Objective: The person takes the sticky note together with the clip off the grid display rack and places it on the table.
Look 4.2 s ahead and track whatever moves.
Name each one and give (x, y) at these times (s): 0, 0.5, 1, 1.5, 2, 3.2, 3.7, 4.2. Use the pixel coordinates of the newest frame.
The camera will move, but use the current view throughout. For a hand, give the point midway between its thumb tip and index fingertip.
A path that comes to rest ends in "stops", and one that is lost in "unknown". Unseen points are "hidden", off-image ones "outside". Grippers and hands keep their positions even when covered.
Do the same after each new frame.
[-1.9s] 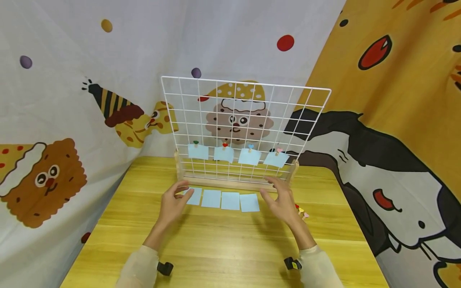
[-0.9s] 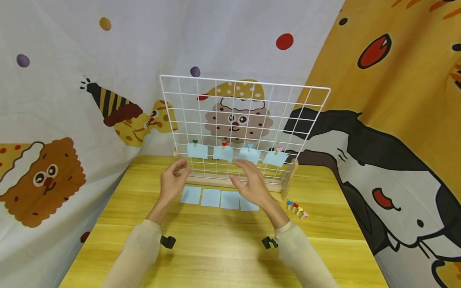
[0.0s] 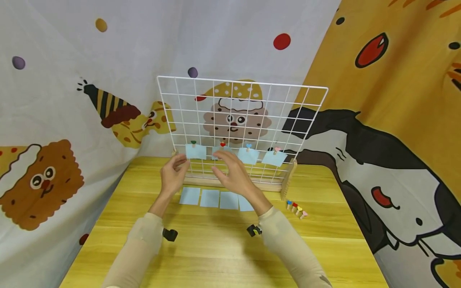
right hand: (213, 161) (203, 153) (197, 148) (193, 146) (193, 146) stops

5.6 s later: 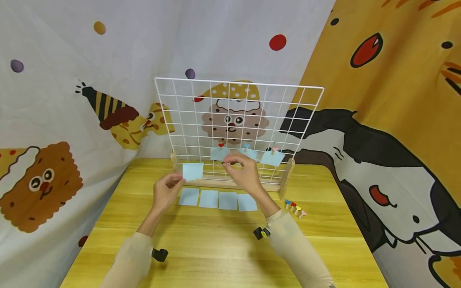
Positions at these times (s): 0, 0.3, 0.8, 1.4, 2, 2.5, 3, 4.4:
light blue sticky note: (192, 171) (190, 179) (183, 192) (185, 213) (184, 216) stops
green heart wooden clip: (223, 164) (235, 172) (250, 186) (261, 202) (272, 209) (280, 211) (282, 217) (283, 216)
left hand: (184, 179) (181, 188) (174, 201) (176, 220) (175, 223) stops
right hand: (224, 164) (235, 173) (252, 187) (263, 204) (274, 211) (282, 212) (287, 215) (288, 214)

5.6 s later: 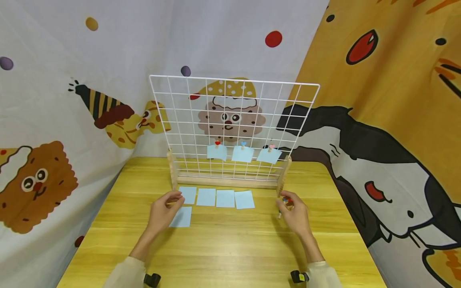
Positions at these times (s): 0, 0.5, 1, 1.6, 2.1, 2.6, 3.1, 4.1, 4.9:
left hand: (183, 198) (194, 186) (200, 172) (202, 164) (206, 161) (210, 159) stops
right hand: (280, 198) (269, 186) (258, 176) (242, 166) (230, 157) (223, 152) (221, 148) (217, 147) (217, 146)

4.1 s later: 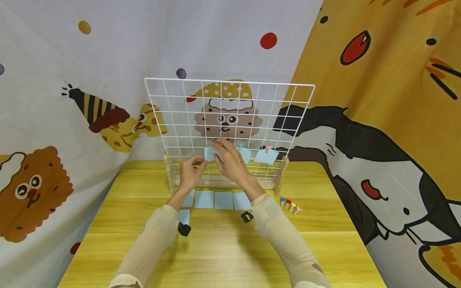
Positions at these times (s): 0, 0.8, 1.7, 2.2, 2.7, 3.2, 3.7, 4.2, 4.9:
light blue sticky note: (210, 154) (210, 153) (210, 154) (210, 155) (211, 158) (211, 161) (206, 166) (202, 175) (197, 192)
red heart wooden clip: hidden (213, 146) (213, 147) (214, 148) (214, 147) (221, 150) (233, 161) (243, 171) (263, 187)
left hand: (207, 160) (207, 159) (207, 160) (207, 162) (206, 164) (205, 169) (200, 175) (195, 184) (190, 201)
right hand: (214, 149) (214, 147) (214, 147) (215, 147) (216, 145) (222, 148) (234, 161) (245, 171) (265, 188)

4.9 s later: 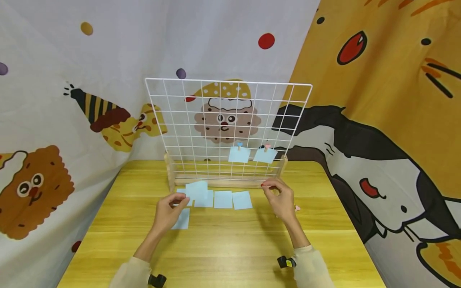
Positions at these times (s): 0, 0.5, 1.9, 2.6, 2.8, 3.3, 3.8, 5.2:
light blue sticky note: (197, 190) (198, 206) (200, 219) stops
red heart wooden clip: (262, 186) (273, 196) (284, 209) (289, 211) (289, 212) (285, 216) stops
left hand: (189, 199) (191, 215) (193, 227) (192, 227) (192, 227) (192, 227) (191, 227) (204, 209)
right hand: (264, 187) (275, 198) (287, 210) (292, 212) (292, 213) (290, 215) stops

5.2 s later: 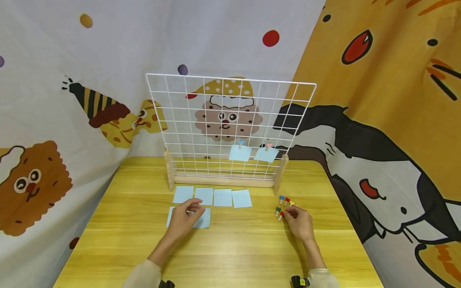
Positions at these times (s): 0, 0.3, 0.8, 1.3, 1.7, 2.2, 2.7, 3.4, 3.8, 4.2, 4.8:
left hand: (204, 207) (207, 202) (213, 192) (220, 181) (225, 171) (228, 165) (231, 161) stops
right hand: (287, 213) (287, 212) (288, 200) (279, 186) (270, 178) (263, 171) (256, 163) (247, 151) (243, 146) stops

